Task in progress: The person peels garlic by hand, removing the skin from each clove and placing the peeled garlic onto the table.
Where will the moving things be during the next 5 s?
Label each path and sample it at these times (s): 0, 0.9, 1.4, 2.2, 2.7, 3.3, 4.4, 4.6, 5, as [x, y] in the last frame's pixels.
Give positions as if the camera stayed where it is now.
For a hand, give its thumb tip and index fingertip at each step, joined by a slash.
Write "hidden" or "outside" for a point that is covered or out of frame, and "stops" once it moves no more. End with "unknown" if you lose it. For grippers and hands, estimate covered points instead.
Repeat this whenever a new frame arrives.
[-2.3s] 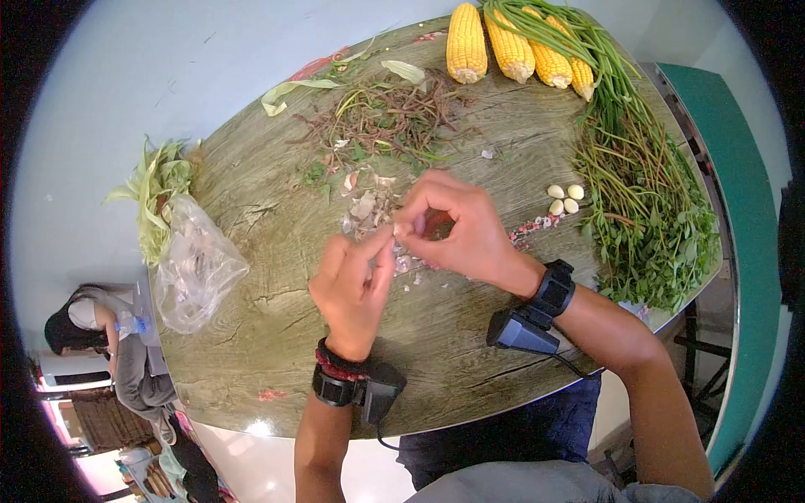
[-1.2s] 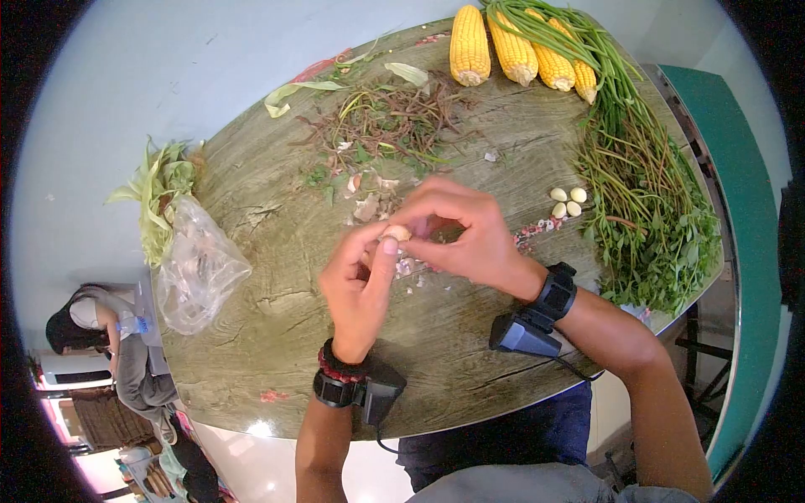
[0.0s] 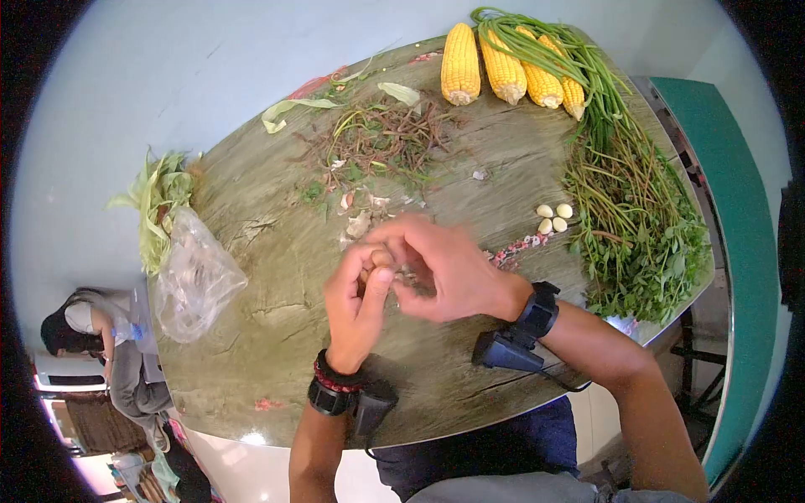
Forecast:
left hand: [390, 267]/[390, 259] [403, 288]/[408, 267] [383, 261]/[369, 221] [381, 270]/[377, 249] [378, 266]/[377, 248] [377, 270]/[373, 260] [354, 258]/[353, 256] [349, 256]/[350, 257] [354, 254]/[352, 248]
right hand: [389, 288]/[380, 240] [385, 300]/[398, 271] [393, 245]/[378, 240] [392, 242]/[379, 242] [387, 238]/[377, 242] [384, 245]/[373, 247] [382, 272]/[366, 265] [382, 269]/[369, 265] [383, 259]/[367, 251]

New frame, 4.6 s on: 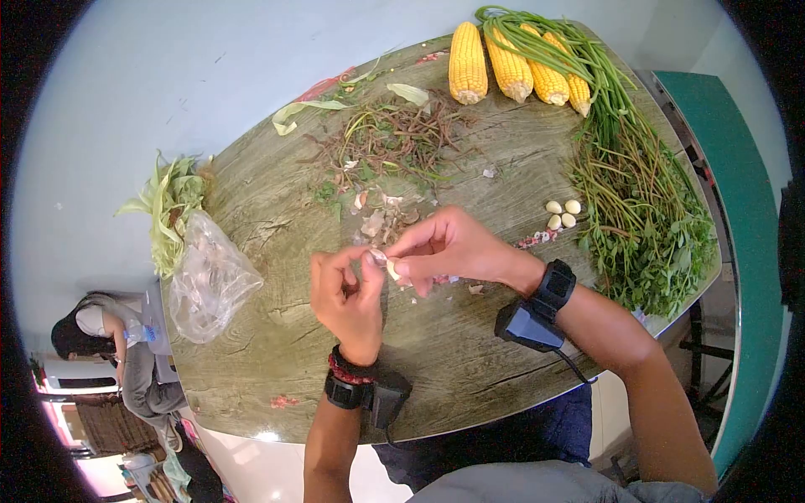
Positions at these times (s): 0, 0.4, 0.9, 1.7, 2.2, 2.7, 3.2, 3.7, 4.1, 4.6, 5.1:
garlic clove: [392, 268] [388, 254] [394, 237] [394, 261] [395, 249] [393, 237] [391, 237] [396, 237] stops
left hand: [364, 255]/[365, 256] [369, 252]/[367, 247] [383, 255]/[379, 240] [364, 252]/[364, 255] [375, 251]/[375, 254] [383, 257]/[378, 238] [383, 257]/[376, 235] [387, 257]/[380, 237] stops
right hand: [397, 267]/[384, 263] [398, 257]/[382, 249] [402, 236]/[386, 225] [400, 259]/[385, 253] [403, 246]/[385, 242] [403, 239]/[384, 226] [401, 243]/[385, 226] [402, 243]/[390, 227] stops

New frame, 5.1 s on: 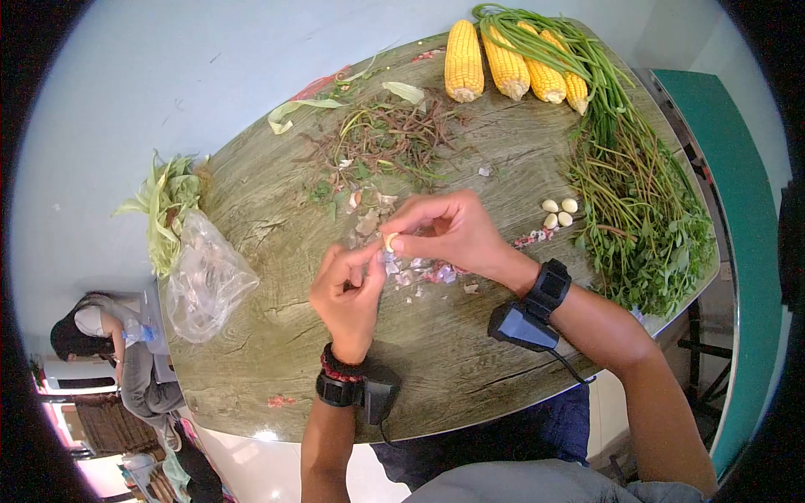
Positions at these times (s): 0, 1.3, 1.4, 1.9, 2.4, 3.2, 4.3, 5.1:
left hand: [379, 257]/[376, 240] [370, 255]/[365, 252] [362, 252]/[361, 255] [367, 250]/[363, 250] [382, 253]/[372, 238] [378, 254]/[369, 233] [378, 256]/[371, 235] [373, 256]/[368, 251]
right hand: [397, 245]/[387, 232] [393, 257]/[385, 240] [395, 258]/[386, 242] [397, 239]/[381, 218] [398, 235]/[382, 216] [399, 239]/[382, 227] [400, 240]/[385, 228] [397, 255]/[388, 241]

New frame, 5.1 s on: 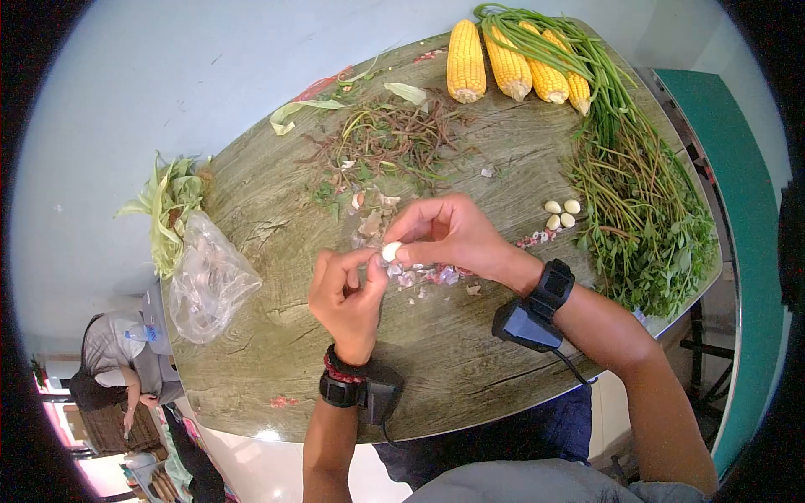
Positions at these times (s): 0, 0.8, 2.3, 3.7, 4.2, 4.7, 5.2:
left hand: [376, 258]/[371, 253] [367, 254]/[364, 253] [379, 258]/[379, 241] [381, 254]/[375, 239] [375, 252]/[368, 236] [379, 257]/[370, 247] [378, 257]/[373, 242]
right hand: [399, 257]/[390, 243] [404, 256]/[380, 220] [402, 256]/[394, 243] [399, 252]/[401, 244] [405, 229]/[399, 210] [396, 247]/[383, 237] [397, 245]/[381, 234]

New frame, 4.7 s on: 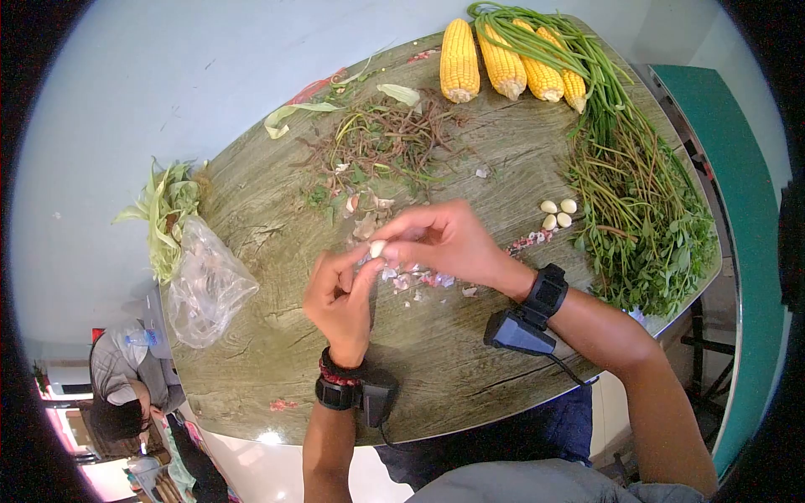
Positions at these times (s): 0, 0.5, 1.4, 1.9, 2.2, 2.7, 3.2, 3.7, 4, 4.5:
garlic clove: [377, 248] [381, 248] [376, 250] [381, 250] [381, 244] [387, 231] [380, 243] [384, 253] [389, 250] [392, 255]
left hand: [373, 260]/[364, 251] [372, 261]/[367, 246] [364, 259]/[361, 270] [373, 262]/[367, 270] [352, 255]/[351, 268] [363, 255]/[358, 255] [374, 259]/[365, 244] [369, 259]/[366, 251] [376, 268]/[371, 247] [377, 265]/[373, 246]
right hand: [390, 251]/[376, 241] [391, 249]/[375, 238] [392, 261]/[379, 237] [389, 264]/[378, 247] [392, 254]/[377, 238] [398, 232]/[381, 225] [392, 251]/[383, 241] [392, 270]/[389, 248] stops

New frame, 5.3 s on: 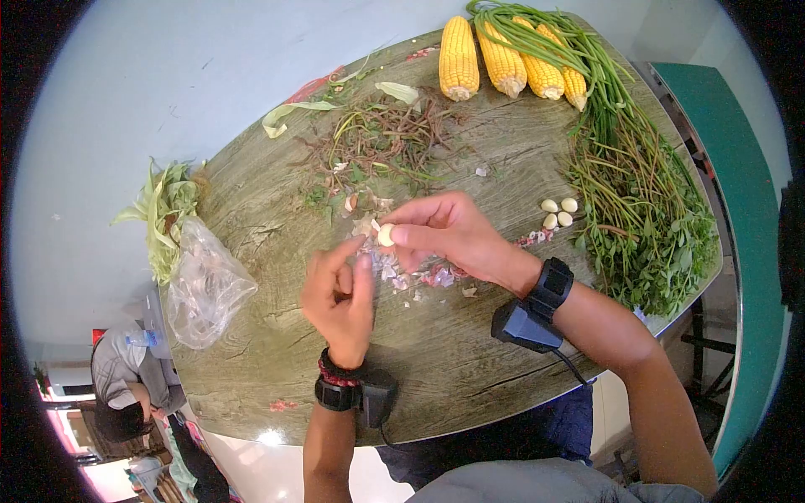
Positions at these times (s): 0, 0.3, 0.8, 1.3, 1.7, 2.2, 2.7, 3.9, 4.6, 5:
garlic clove: [386, 234] [381, 251] [379, 249] [385, 241] [377, 257] [391, 261] [387, 254] [377, 253] [385, 255] [416, 228]
left hand: [367, 261]/[358, 244] [375, 264]/[360, 242] [350, 259]/[347, 244] [383, 270]/[370, 237] [378, 265]/[369, 237] [382, 270]/[382, 240] [366, 266]/[366, 270] [377, 260]/[377, 263] [373, 256]/[377, 268] [341, 258]/[341, 256]
right hand: [395, 233]/[377, 229] [390, 256]/[373, 248] [392, 253]/[371, 244] [396, 241]/[380, 235] [392, 263]/[384, 252] [394, 276]/[391, 257] [392, 269]/[394, 251] [389, 269]/[381, 246] [390, 269]/[388, 250] [419, 246]/[419, 221]

